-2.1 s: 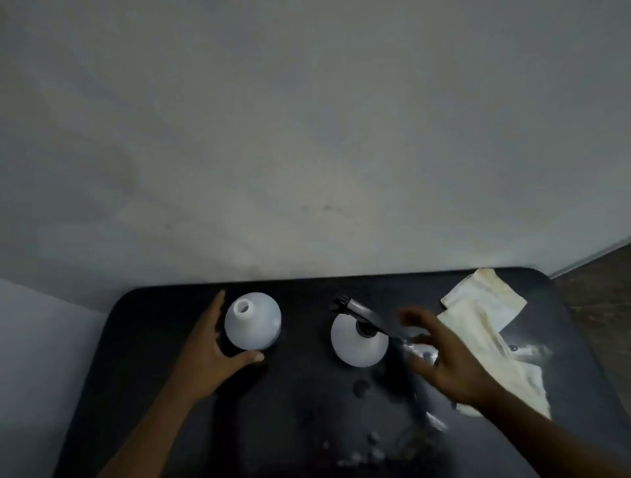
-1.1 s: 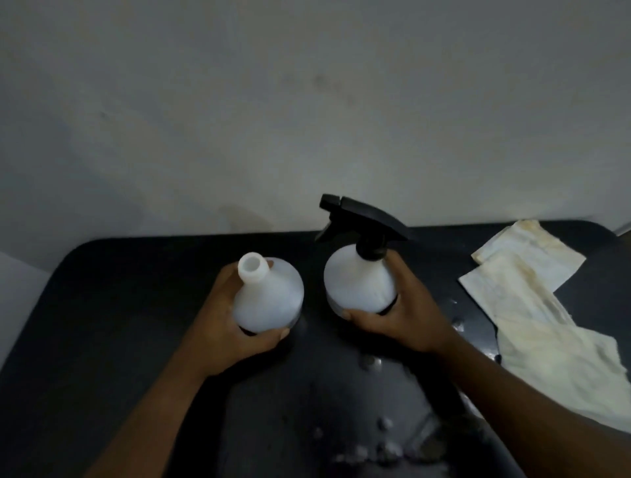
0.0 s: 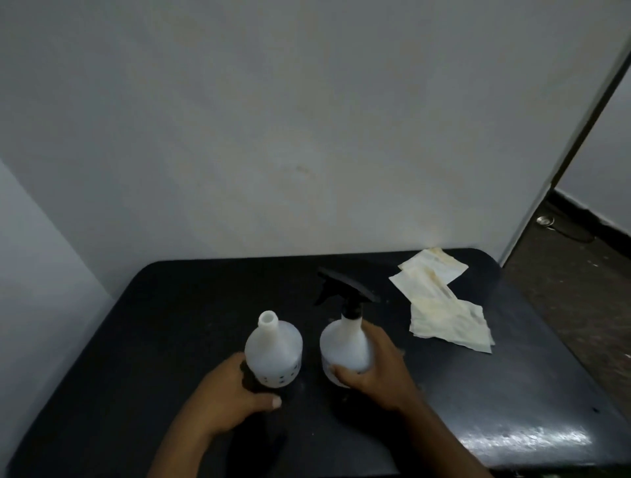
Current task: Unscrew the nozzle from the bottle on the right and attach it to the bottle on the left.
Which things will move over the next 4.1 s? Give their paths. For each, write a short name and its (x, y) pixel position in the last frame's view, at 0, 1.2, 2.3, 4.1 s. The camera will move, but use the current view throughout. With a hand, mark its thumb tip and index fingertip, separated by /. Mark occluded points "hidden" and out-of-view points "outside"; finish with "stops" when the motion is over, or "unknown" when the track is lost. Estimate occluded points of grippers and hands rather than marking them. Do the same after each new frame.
white plastic bottle with text label: (346, 350) (369, 341) (364, 339) hidden
black trigger spray nozzle: (349, 289) (383, 266) (393, 265) hidden
left hand: (282, 408)/(265, 360) (397, 378)/(360, 327) (384, 372)/(354, 320) unknown
right hand: (331, 371)/(348, 322) (378, 285)/(374, 292) (383, 281)/(362, 279) unknown

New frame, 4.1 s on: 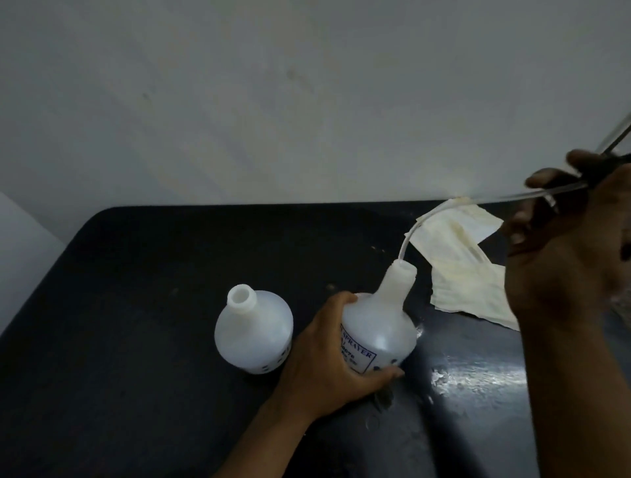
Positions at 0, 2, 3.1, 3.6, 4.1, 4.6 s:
white plastic bottle with dot pattern: (253, 331) (253, 331) hidden hidden (319, 326) (338, 331)
black trigger spray nozzle: hidden hidden hidden hidden (378, 229) (365, 261)

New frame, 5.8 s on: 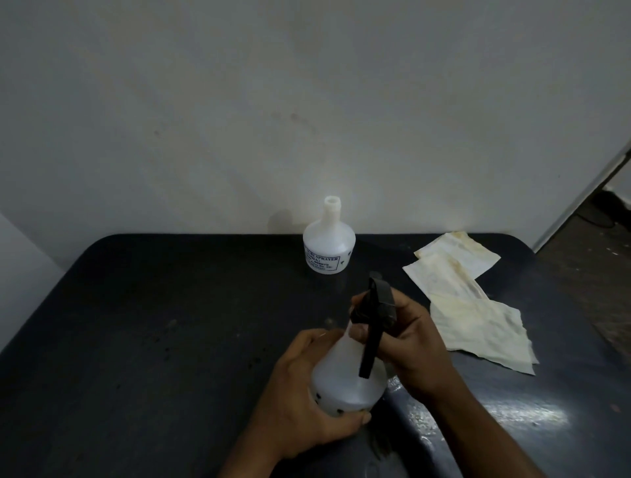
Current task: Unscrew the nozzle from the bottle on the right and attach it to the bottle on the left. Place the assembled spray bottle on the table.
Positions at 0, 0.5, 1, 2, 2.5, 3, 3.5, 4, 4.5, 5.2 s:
white plastic bottle with dot pattern: (347, 377) (346, 390) (341, 375) (339, 370) (343, 373) (350, 371) (389, 395) (519, 441) (491, 459) (310, 413)
black trigger spray nozzle: (378, 306) (359, 297) (363, 291) (355, 275) (358, 272) (366, 269) (396, 285) (419, 332) (372, 364) (214, 307)
left hand: (375, 421)/(354, 334) (363, 430)/(355, 337) (366, 420)/(350, 329) (366, 416)/(340, 324) (367, 422)/(346, 325) (378, 418)/(353, 326) (410, 451)/(379, 337) (64, 309)/(100, 300) outside outside
right hand: (350, 333)/(350, 309) (358, 316)/(340, 298) (338, 323)/(359, 317) (339, 326)/(339, 298) (350, 323)/(347, 294) (360, 314)/(346, 304) (370, 323)/(347, 291) (397, 350)/(402, 359) (354, 375)/(366, 399) (182, 301)/(214, 317)

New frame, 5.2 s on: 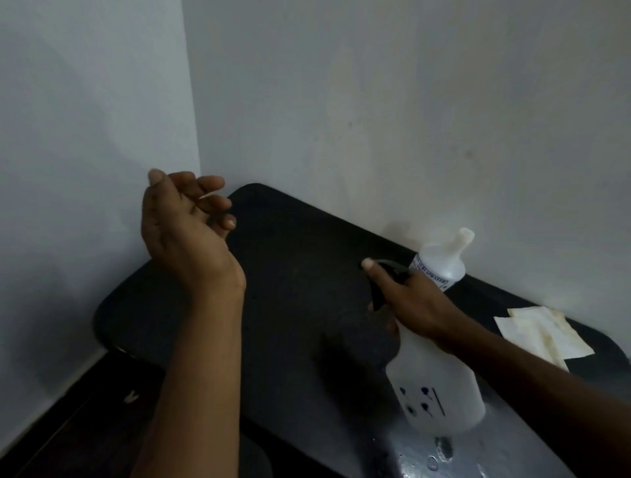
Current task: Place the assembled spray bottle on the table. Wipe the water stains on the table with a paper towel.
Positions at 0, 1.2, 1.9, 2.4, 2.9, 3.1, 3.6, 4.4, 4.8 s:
white plastic bottle with dot pattern: (434, 384) (367, 252) (377, 233) stops
black trigger spray nozzle: (390, 274) (388, 186) (393, 178) stops
white paper towel: (573, 400) (573, 400) (573, 400) (573, 400) (573, 400) (563, 390) (450, 379) (362, 289) (263, 332)
left hand: (154, 176)/(195, 179) (225, 192)/(250, 212) (248, 202)/(263, 241) (337, 225)/(333, 252) (382, 250)/(374, 261) (352, 228)/(351, 248) (307, 216)/(314, 248) (226, 199)/(262, 228) (203, 204)/(257, 226)
right hand: (367, 259)/(366, 281) (384, 186)/(382, 191) (400, 185)/(395, 177) (465, 214)/(467, 192) (515, 403)/(522, 397) (516, 387)/(525, 403) (422, 326)/(420, 337) (316, 287)/(336, 261) (230, 357)/(232, 339)

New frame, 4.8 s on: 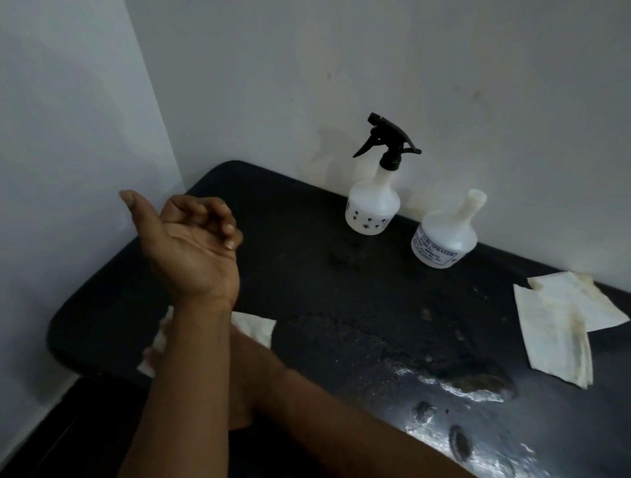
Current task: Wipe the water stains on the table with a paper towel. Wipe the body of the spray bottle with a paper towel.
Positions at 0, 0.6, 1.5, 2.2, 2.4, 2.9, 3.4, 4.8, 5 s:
white plastic bottle with dot pattern: (373, 205) (373, 205) (373, 205) (373, 205) (373, 205) (373, 205) (373, 205) (388, 338) (405, 354)
black trigger spray nozzle: (390, 138) (390, 138) (390, 138) (390, 138) (390, 138) (390, 138) (390, 138) (409, 314) (411, 278)
white paper towel: (237, 335) (397, 349) (252, 358) (400, 402) (347, 431) (319, 254) (356, 268) (420, 261) (516, 312)
left hand: (133, 188)/(208, 211) (139, 192)/(215, 211) (137, 193)/(219, 212) (154, 193)/(230, 212) (150, 193)/(227, 212) (165, 189)/(240, 212) (170, 189)/(242, 214) (412, 358)/(413, 306) (433, 375)/(444, 327)
right hand: (208, 363)/(212, 341) (368, 402)/(366, 331) (197, 410)/(190, 378) (398, 433)/(383, 379) (350, 453)/(332, 399) (283, 274)/(298, 235) (362, 240)/(359, 228) (412, 298)/(428, 259) (456, 321)/(468, 297)

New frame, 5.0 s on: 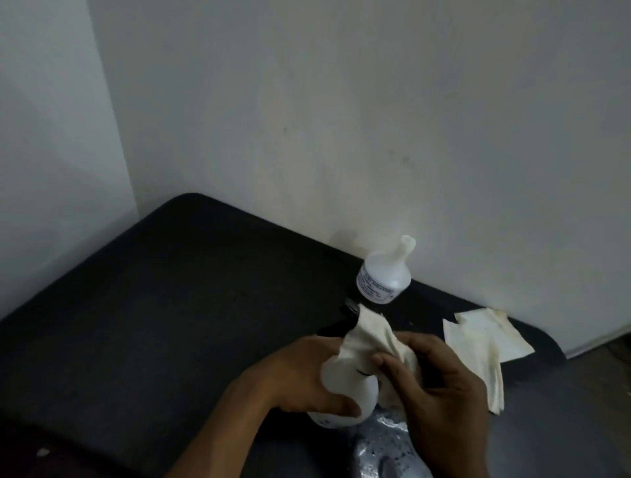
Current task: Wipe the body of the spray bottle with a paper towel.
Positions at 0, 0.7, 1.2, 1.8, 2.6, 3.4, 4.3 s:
white plastic bottle with dot pattern: (347, 388) (376, 397) (374, 387) (365, 373) (358, 369) (353, 370) (364, 370)
black trigger spray nozzle: (352, 313) (374, 338) (378, 329) (378, 320) (371, 314) (370, 315) (384, 313)
white paper towel: (377, 347) (413, 346) (425, 349) (427, 360) (428, 360) (434, 351) (372, 358)
left hand: (362, 406)/(373, 360) (409, 410)/(414, 360) (405, 400)/(410, 352) (396, 379)/(388, 328) (386, 382)/(369, 321) (373, 365)/(363, 327) (374, 398)/(375, 327)
right hand: (371, 354)/(383, 333) (418, 356)/(432, 315) (396, 354)/(408, 351) (433, 330)/(418, 343) (442, 333)/(428, 341) (434, 332)/(451, 324) (365, 351)/(390, 328)

